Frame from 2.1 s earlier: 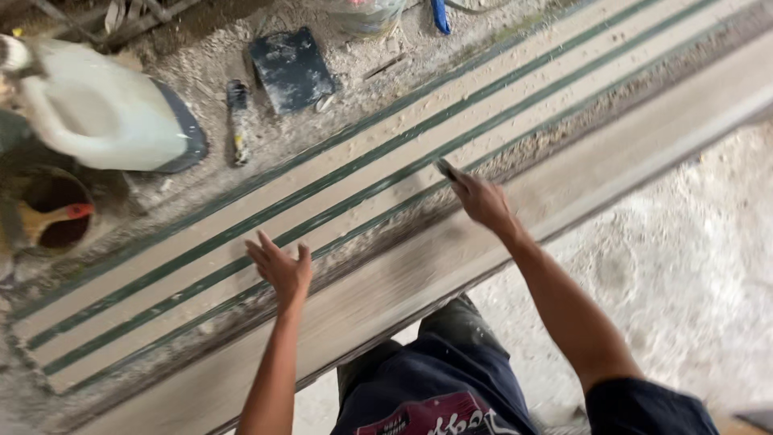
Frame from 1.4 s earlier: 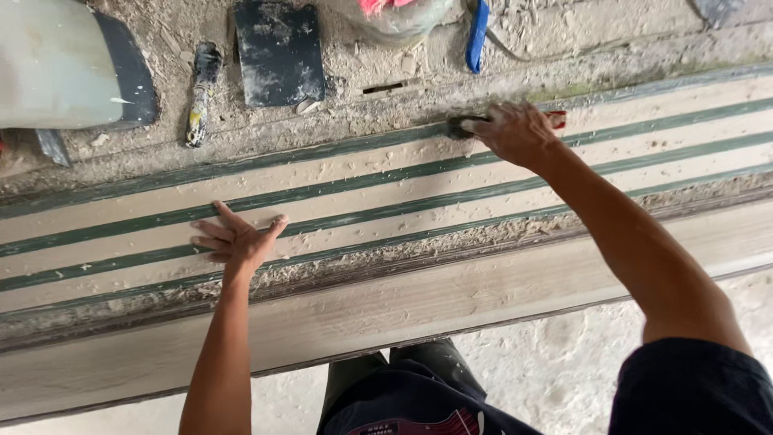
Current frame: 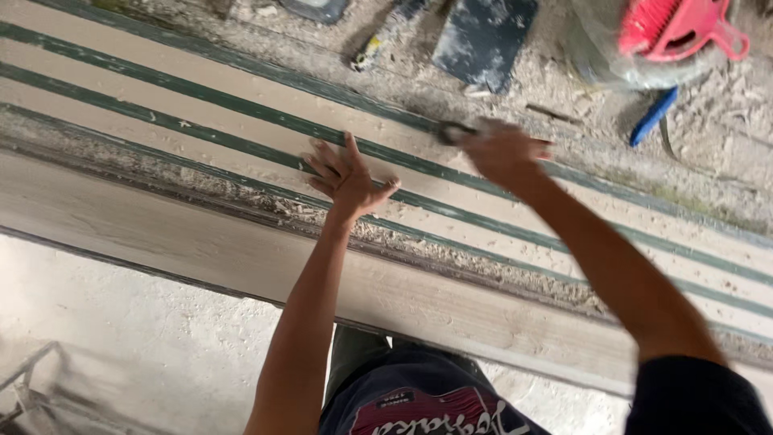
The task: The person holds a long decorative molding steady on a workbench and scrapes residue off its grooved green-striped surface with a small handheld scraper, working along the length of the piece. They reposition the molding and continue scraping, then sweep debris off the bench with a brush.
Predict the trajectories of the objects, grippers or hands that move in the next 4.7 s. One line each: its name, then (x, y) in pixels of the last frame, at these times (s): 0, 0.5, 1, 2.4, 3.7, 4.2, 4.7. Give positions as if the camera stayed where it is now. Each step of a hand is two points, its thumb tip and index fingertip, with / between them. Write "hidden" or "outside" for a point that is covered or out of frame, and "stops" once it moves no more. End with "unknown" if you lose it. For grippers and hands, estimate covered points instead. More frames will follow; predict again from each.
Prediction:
long green-striped molding: (489, 208) (489, 208) (489, 208) (489, 208) (535, 218) (512, 216) (520, 296)
small red-handled brush: (489, 140) (492, 137) (474, 134) (472, 255) hidden (562, 295) (539, 371)
left hand: (400, 183)/(343, 133) (404, 181)/(351, 134) (405, 183)/(351, 134) (249, 225)/(252, 216) (232, 144)/(217, 127) unknown
right hand: (455, 142)/(465, 137) (451, 138)/(450, 130) (437, 138)/(432, 125) (459, 239)/(468, 226) (613, 286)/(595, 276) (614, 280)/(600, 284) (586, 354)/(579, 341)

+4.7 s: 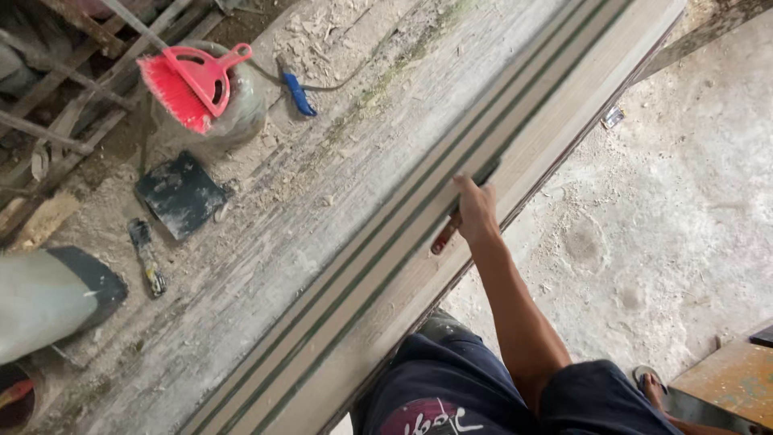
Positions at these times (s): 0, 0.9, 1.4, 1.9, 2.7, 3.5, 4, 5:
long green-striped molding: (425, 199) (452, 221) (420, 236) (430, 250) stops
small red-handled brush: (457, 220) (498, 245) (456, 225) (369, 282) (387, 299) stops
flat gray scraper plate: hidden hidden hidden hidden outside outside outside (350, 139)
left hand: (189, 429)/(185, 418) outside outside/(252, 432) (303, 425)/(318, 406) (285, 368)/(291, 355) (340, 304)/(342, 303) (402, 282)/(396, 286) (377, 232)/(371, 232)
right hand: (458, 176)/(455, 175) (498, 203)/(485, 197) (440, 227)/(439, 208) (357, 294)/(343, 273) (308, 229)/(311, 213) outside outside (397, 152)/(379, 133)

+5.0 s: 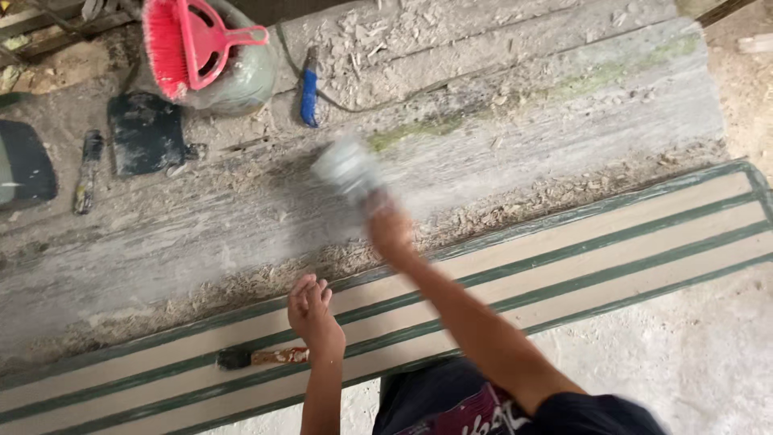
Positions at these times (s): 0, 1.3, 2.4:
flat gray scraper plate: (348, 172) (648, 52) (668, 112)
left hand: (310, 284)/(306, 278) (432, 252)/(423, 245) (442, 235)/(432, 229)
right hand: (387, 207)/(380, 180) (628, 102)/(650, 68) (648, 150)/(665, 122)

